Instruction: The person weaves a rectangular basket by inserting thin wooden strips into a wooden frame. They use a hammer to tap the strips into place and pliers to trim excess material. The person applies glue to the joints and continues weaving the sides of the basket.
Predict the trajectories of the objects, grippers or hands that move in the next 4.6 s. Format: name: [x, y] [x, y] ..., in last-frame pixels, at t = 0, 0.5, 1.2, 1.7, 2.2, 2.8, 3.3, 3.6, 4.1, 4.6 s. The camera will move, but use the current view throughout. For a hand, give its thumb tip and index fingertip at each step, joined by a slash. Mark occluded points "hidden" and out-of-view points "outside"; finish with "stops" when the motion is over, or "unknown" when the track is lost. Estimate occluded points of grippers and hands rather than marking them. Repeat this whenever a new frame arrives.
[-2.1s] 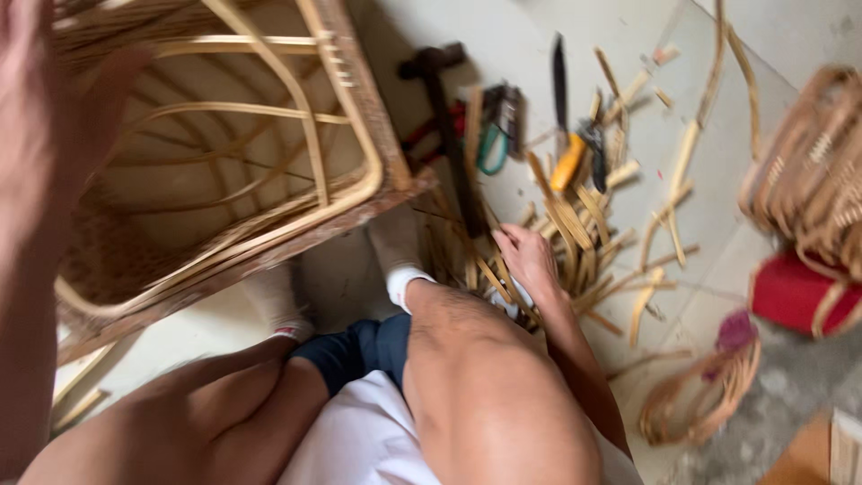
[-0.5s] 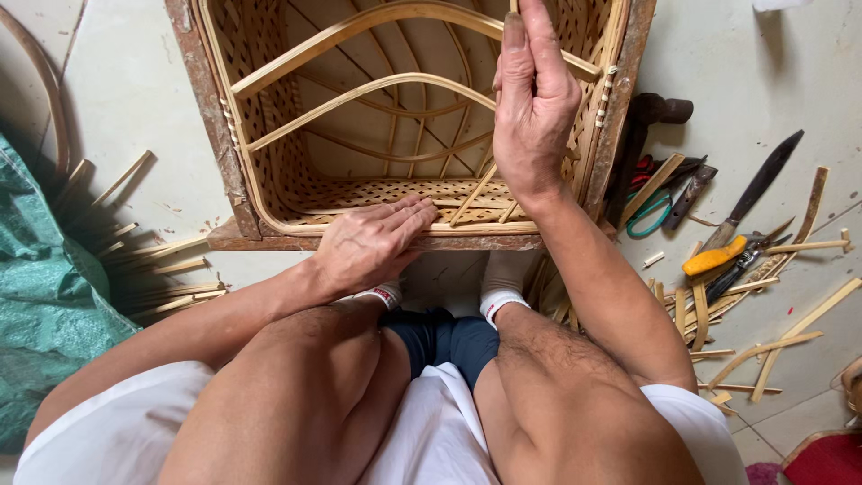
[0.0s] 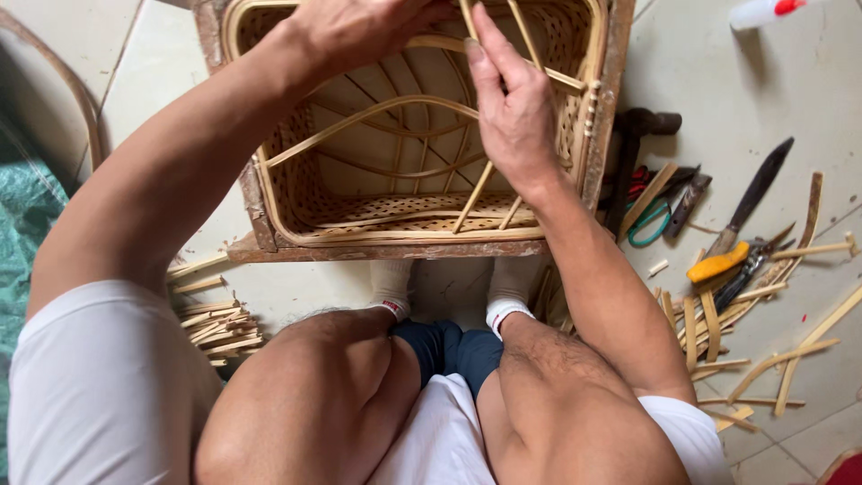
woven basket in wooden frame: hidden hidden [414, 100] [420, 107] [419, 108] [440, 100] [447, 85] [453, 70] [442, 60] [435, 74]
dark ball-peen hammer: [628, 162] [628, 162] [645, 186] [482, 268] [496, 252] [409, 244] [451, 222] [313, 207] [229, 98] outside
thin curved wooden strip: [485, 175] [483, 202] [487, 80] stops
right hand: [474, 50]/[477, 7] [493, 82]/[510, 33] [635, 188]/[643, 185] [508, 286]/[495, 248] [515, 273]/[504, 236] [447, 261]/[432, 225] [486, 238]/[474, 229] [374, 223]/[367, 202] [307, 121]/[301, 99] outside

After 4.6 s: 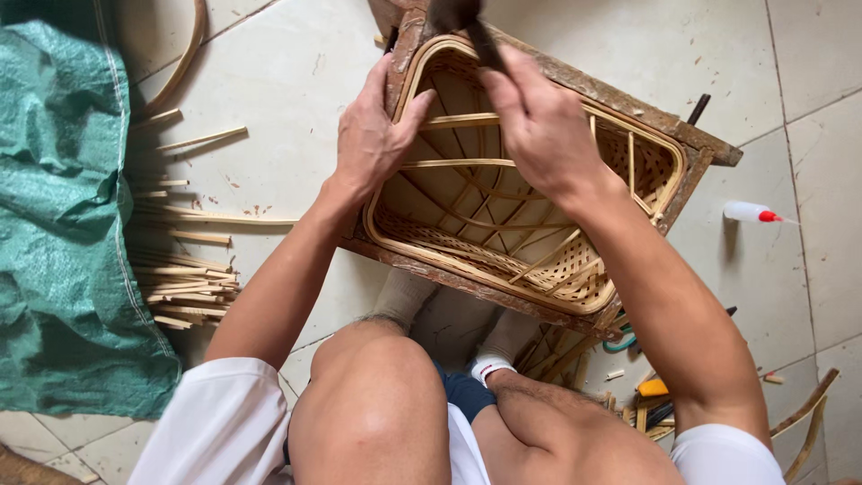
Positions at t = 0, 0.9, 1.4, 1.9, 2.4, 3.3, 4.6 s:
woven basket in wooden frame: [519, 175] [498, 175] [488, 175] [486, 165] [565, 216] [511, 206] [492, 178]
dark ball-peen hammer: [482, 43] [675, 169] [760, 239] [756, 289] [556, 393] [551, 386] [551, 386]
thin curved wooden strip: hidden hidden hidden hidden hidden [682, 422] [504, 222]
right hand: [499, 79]/[490, 52] [669, 195]/[676, 159] [735, 251]/[720, 233] [719, 300]/[720, 278] [532, 387]/[547, 386] [718, 416]/[723, 415] [537, 125]/[550, 99]

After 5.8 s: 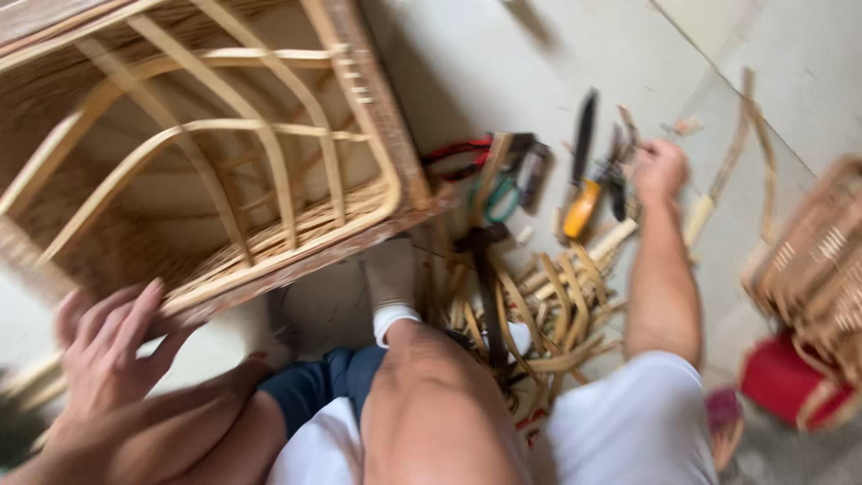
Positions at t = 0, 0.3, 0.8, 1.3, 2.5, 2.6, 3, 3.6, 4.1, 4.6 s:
woven basket in wooden frame: [202, 148] [196, 156] [178, 132] [149, 127] [140, 189] [157, 185] [139, 173] [138, 164] [103, 151] [161, 124]
dark ball-peen hammer: [485, 280] [485, 280] [485, 280] [485, 280] [485, 280] [484, 258] [494, 240] [294, 294] [182, 311] [103, 247]
thin curved wooden strip: hidden hidden [87, 236] [134, 212] [71, 191] stops
left hand: [189, 318]/[157, 279] [191, 326]/[156, 290] [156, 308]/[123, 284] [37, 207]/outside [174, 332]/[166, 317] [168, 336]/[171, 315] [158, 334]/[163, 314] [154, 321]/[151, 296] [110, 311]/[51, 293] [126, 271]/[55, 259]

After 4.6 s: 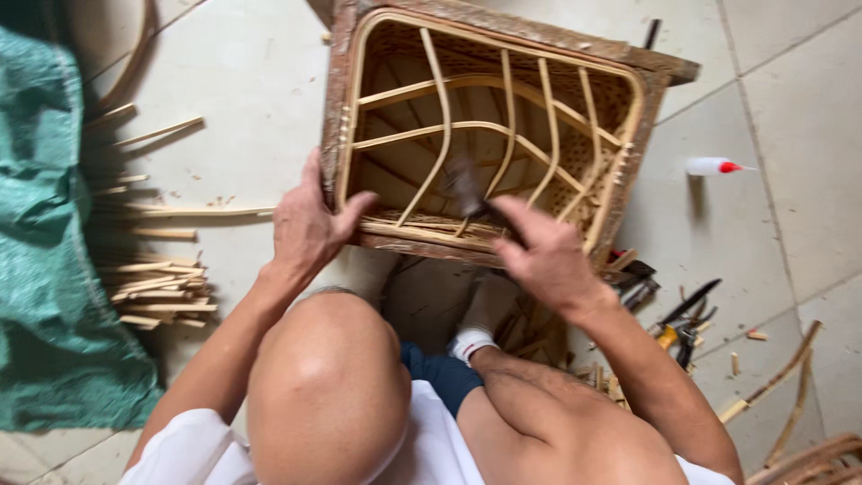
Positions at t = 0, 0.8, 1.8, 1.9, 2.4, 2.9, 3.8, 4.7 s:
woven basket in wooden frame: [492, 135] [519, 88] [518, 111] [515, 113] [546, 96] [515, 133] [535, 167] [548, 148]
dark ball-peen hammer: [492, 213] [737, 94] [602, 255] [584, 222] [405, 170] [684, 245] [692, 294] [692, 294]
red-handled pliers: [613, 261] [613, 261] [613, 261] [613, 261] [613, 261] [613, 261] [613, 261] [632, 267]
left hand: [364, 200]/[317, 153] [433, 159]/[390, 121] [380, 166]/[376, 126] [381, 173]/[374, 130] [412, 228]/[378, 153] [423, 249]/[431, 198] [442, 265]/[445, 234] [406, 211]/[402, 178]
right hand: [492, 235]/[491, 199] [713, 94]/[727, 103] [585, 249]/[582, 248] [567, 220]/[564, 212] [410, 186]/[411, 149] [668, 244]/[681, 223] [605, 277]/[636, 269] [613, 280]/[647, 278]

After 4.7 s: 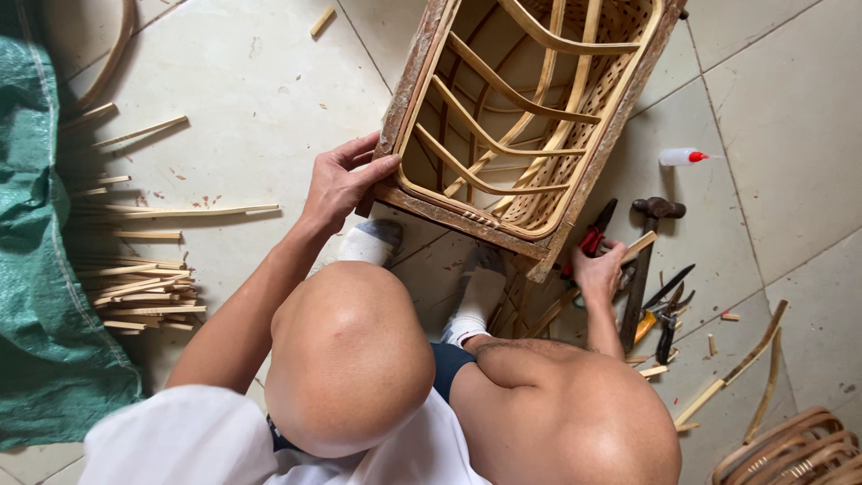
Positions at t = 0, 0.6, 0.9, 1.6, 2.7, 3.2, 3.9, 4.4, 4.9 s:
woven basket in wooden frame: [525, 108] [524, 111] [523, 107] [516, 107] [516, 103] [516, 111] [524, 94] [512, 113] [510, 125]
red-handled pliers: [591, 238] [516, 204] [460, 175] [462, 161] [545, 78] [506, 18] [565, 65] [492, 33] [509, 31]
left hand: [392, 160]/[386, 133] [396, 157]/[391, 129] [404, 156]/[389, 128] [410, 156]/[392, 123] [416, 77]/[406, 56] [454, 23]/outside [411, 101]/[407, 65] [440, 29]/outside [449, 24]/[448, 15]
right hand: [575, 252]/[604, 249] [528, 246]/[514, 220] [482, 210]/[487, 206] [482, 188]/[478, 174] [569, 130]/[558, 129] [538, 61]/[536, 66] [586, 121]/[571, 109] [517, 80]/[524, 85] [533, 66]/[536, 53]

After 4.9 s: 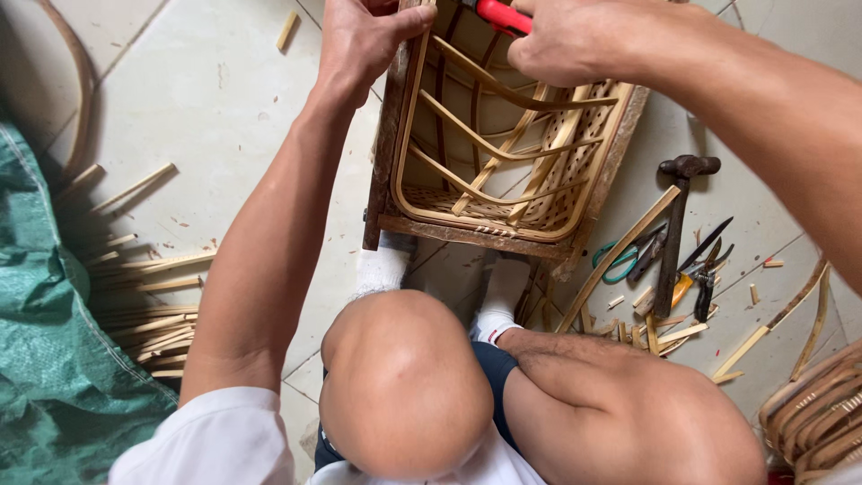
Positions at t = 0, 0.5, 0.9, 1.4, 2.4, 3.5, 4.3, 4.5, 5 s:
woven basket in wooden frame: [512, 115] [502, 133] [504, 155] [497, 131] [495, 128] [501, 152] [489, 148] [512, 139] [505, 121]
red-handled pliers: [496, 12] [645, 269] [546, 300] [566, 296] [680, 101] [605, 291] [676, 261] [640, 263] [556, 212]
left hand: [425, 14]/[422, 2] [389, 247]/[356, 185] [407, 282]/[373, 217] [400, 275]/[411, 245] [399, 259]/[416, 225] [415, 245]/[445, 223] [392, 230]/[418, 195] [404, 223]/[411, 179] [479, 212]/[466, 233]
right hand: [530, 50]/[531, 30] [596, 298]/[618, 277] [515, 316]/[543, 302] [541, 322]/[556, 311] [674, 142]/[738, 85] [596, 302]/[641, 282] [642, 287]/[640, 294] [664, 303]/[645, 271] [619, 228]/[578, 199]

